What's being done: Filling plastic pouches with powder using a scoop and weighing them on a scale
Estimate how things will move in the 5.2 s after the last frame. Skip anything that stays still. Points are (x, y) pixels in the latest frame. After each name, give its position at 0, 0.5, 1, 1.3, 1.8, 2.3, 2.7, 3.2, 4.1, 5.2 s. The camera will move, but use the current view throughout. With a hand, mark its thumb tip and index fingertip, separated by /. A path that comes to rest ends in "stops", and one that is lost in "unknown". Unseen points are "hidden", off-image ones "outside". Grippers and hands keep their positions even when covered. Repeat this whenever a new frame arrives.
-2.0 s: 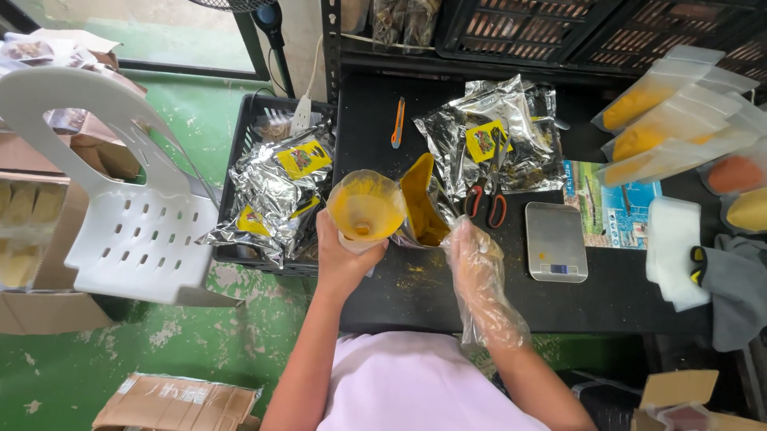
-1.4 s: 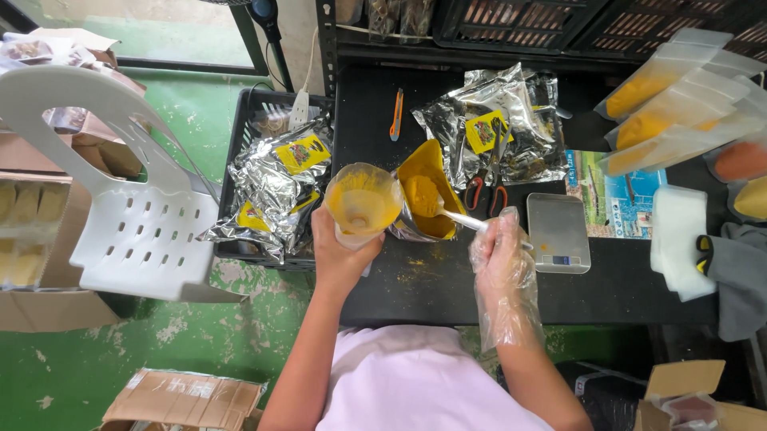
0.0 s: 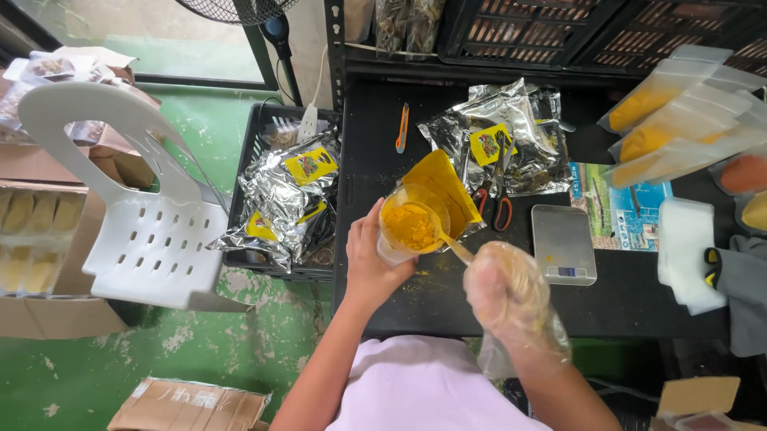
metal spoon: (453, 243) (494, 252) (595, 282) (716, 281) outside outside outside (622, 227) (447, 213) (634, 225)
translucent plastic funnel: (413, 223) (434, 240) (540, 262) (661, 264) (729, 307) (678, 235) (682, 221) stops
clear zip pouch with yellow powder: (392, 248) (411, 268) (499, 288) (598, 279) (659, 310) (636, 273) (616, 242) (614, 234) stops
left hand: (412, 262)/(379, 201) (448, 269)/(401, 212) (537, 294)/(496, 240) (643, 297)/(626, 239) (712, 331)/(697, 271) (661, 263)/(653, 210) (644, 264)/(622, 185) (503, 236)/(475, 190) (406, 223)/(400, 192) (432, 241)/(415, 217)
right hand: (518, 227)/(509, 249) (560, 268)/(554, 269) (650, 305)/(644, 305) outside outside outside outside (705, 240)/(705, 268) (460, 217)/(452, 236) (753, 274)/(732, 293)

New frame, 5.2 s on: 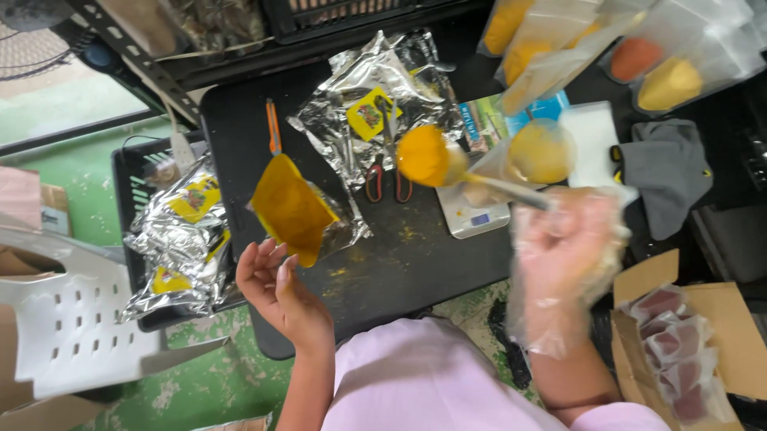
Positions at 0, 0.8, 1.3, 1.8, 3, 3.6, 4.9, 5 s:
metal spoon: (479, 181) (584, 172) (555, 163) (300, 214) (373, 204) (604, 169) (629, 167) (626, 167)
left hand: (279, 270)/(253, 251) (354, 252)/(331, 237) (248, 257)/(226, 245) (266, 224)/(261, 199) (239, 253)/(226, 230) (405, 229)/(401, 210) (417, 228)/(418, 211) (414, 227)/(415, 211)
right hand: (591, 201)/(577, 225) (621, 213)/(615, 212) (631, 202)/(615, 223) (314, 227)/(321, 244) (459, 185)/(445, 221) (666, 205)/(654, 214) (731, 201)/(697, 222) (729, 203)/(694, 224)

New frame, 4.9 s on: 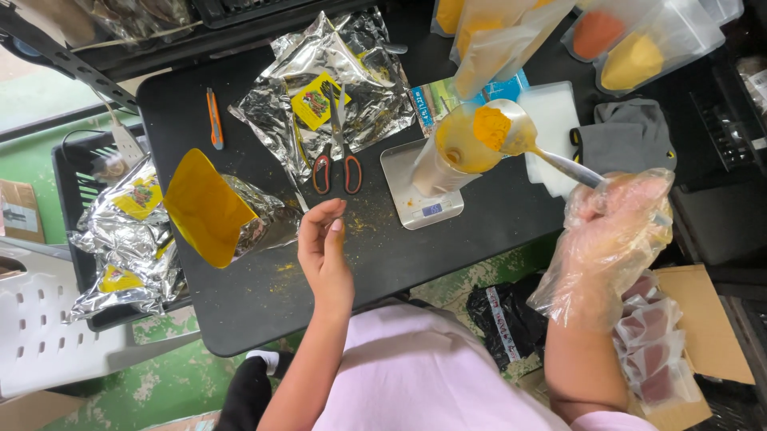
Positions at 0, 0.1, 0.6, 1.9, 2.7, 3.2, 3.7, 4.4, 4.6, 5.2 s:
metal spoon: (545, 156) (541, 157) (532, 158) (530, 160) (533, 158) (529, 157) (330, 184) (460, 186) (568, 164) (512, 165)
left hand: (335, 224)/(337, 206) (331, 223)/(333, 206) (322, 223)/(324, 207) (327, 222)/(331, 207) (328, 224)/(330, 208) (316, 231)/(319, 215) (324, 288)/(330, 265) (368, 235)/(341, 182) (465, 192)/(408, 109) (482, 182)/(422, 100)
right hand: (643, 192)/(609, 214) (639, 194)/(605, 217) (600, 204)/(582, 202) (599, 206)/(586, 204) (656, 181)/(610, 212) (660, 184)/(604, 219) (424, 170)/(408, 192) (510, 228)/(505, 230) (618, 212)/(625, 213) (522, 182)/(532, 177)

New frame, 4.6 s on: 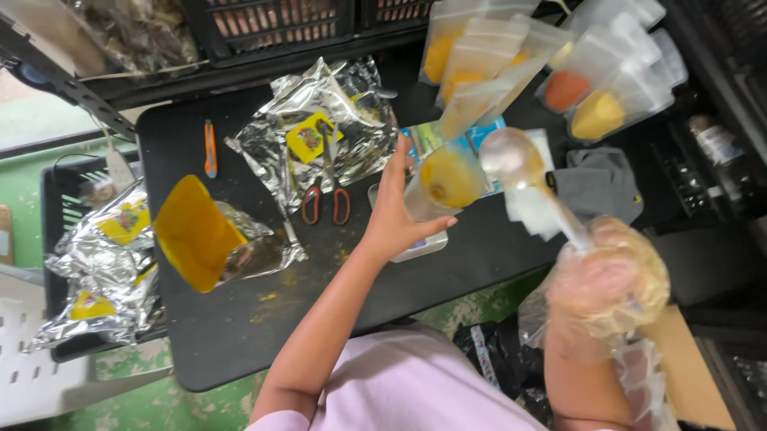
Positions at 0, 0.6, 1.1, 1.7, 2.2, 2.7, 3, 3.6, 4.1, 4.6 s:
metal spoon: (545, 194) (494, 194) (515, 172) (396, 120) (383, 139) stops
translucent plastic funnel: (451, 177) (456, 178) (468, 163) (314, 134) stops
clear zip pouch with yellow powder: (423, 201) (429, 194) (434, 185) (434, 185) (434, 185) (441, 188) (484, 183) (535, 200) (536, 199) (530, 203)
gray and yellow cloth: (597, 186) (597, 186) (597, 186) (597, 186) (597, 186) (597, 186) (597, 186) (597, 186) (609, 182) (608, 162)
left hand: (452, 219)/(400, 140) (467, 210)/(413, 133) (482, 198)/(429, 115) (325, 127)/(269, 129) (323, 134)/(262, 126) (465, 227)/(409, 154) (498, 206)/(452, 143) (544, 229)/(492, 173) (533, 231)/(482, 178) (510, 191)/(512, 172)
right hand: (592, 240)/(598, 241) (504, 209)/(513, 205) (570, 185)/(566, 201) (431, 114)/(420, 115) (428, 139)/(427, 132) (476, 158)/(476, 154) (546, 191)/(547, 188) (610, 213)/(608, 212) (612, 173)/(611, 168) (574, 174)/(560, 154)

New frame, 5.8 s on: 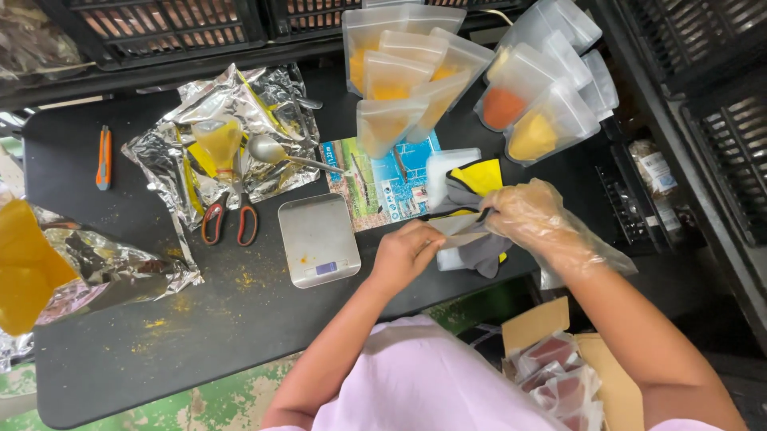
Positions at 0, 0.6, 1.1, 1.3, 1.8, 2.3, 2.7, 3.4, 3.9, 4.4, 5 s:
clear zip pouch with yellow powder: (453, 230) (447, 231) (460, 241) (467, 249) (456, 248) (449, 236) (460, 255) (453, 242) (426, 226) (409, 229) (419, 233)
gray and yellow cloth: (475, 213) (481, 212) (483, 205) (486, 206) (484, 202) (485, 214) (488, 206) (480, 215) (500, 219) (521, 205) (521, 205)
left hand: (441, 241)/(444, 240) (434, 233)/(444, 229) (464, 250)/(471, 245) (457, 230)/(459, 221) (452, 227)/(459, 220) (439, 226)/(447, 221) (444, 231)/(450, 228) (448, 229)/(449, 223) (408, 224)/(409, 215) (407, 231)/(412, 206) (412, 220)/(405, 223)
right hand: (490, 216)/(485, 208) (469, 219)/(459, 211) (489, 217)/(468, 203) (479, 226)/(458, 206) (468, 231)/(458, 217) (490, 222)/(480, 210) (482, 233)/(462, 220) (485, 232)/(471, 223) (532, 197)/(518, 175) (423, 227)/(429, 214) (448, 223)/(459, 229)

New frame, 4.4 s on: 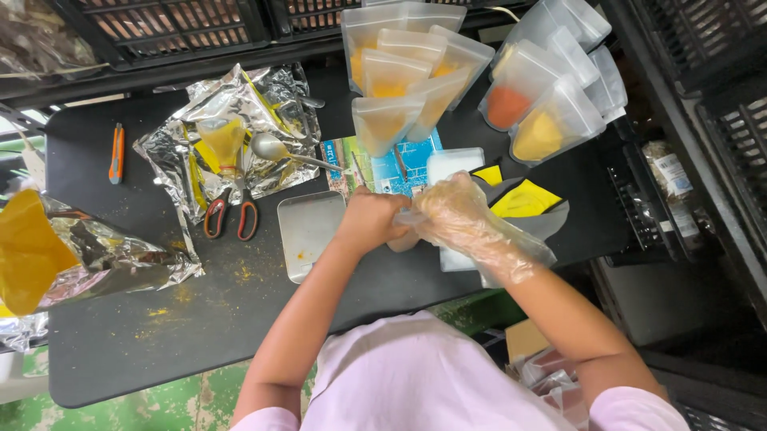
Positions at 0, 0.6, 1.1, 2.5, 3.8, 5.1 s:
clear zip pouch with yellow powder: (405, 227) (416, 230) (409, 225) (406, 124) (398, 104) (398, 104)
gray and yellow cloth: (521, 207) (521, 207) (521, 207) (521, 207) (551, 216) (557, 238)
empty clear zip pouch: hidden (457, 192) (457, 192) (457, 192) (454, 202) (383, 255)
left hand: (403, 230)/(408, 204) (408, 218)/(402, 221) (400, 214)/(399, 215) (395, 144)/(338, 109) (431, 193)/(438, 180) (385, 259)/(391, 259)
right hand: (418, 226)/(425, 212) (445, 222)/(456, 228) (447, 213)/(452, 221) (391, 151)/(407, 149) (545, 232)/(549, 232) (387, 244)/(397, 261)

